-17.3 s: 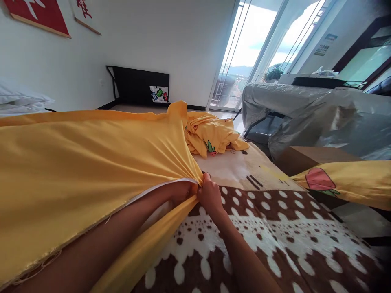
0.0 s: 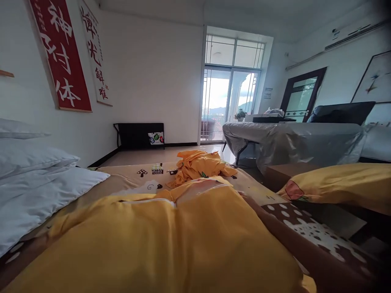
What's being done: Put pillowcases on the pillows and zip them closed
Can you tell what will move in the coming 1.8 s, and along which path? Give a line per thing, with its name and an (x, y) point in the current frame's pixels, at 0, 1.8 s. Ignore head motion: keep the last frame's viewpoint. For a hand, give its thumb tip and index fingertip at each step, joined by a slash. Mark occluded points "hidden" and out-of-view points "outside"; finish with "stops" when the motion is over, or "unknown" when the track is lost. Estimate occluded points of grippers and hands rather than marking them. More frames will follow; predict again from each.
pillow in a yellow zippered pillowcase: (171, 240) (174, 214)
right hand: (231, 190)/(229, 192) (200, 212)/(194, 194)

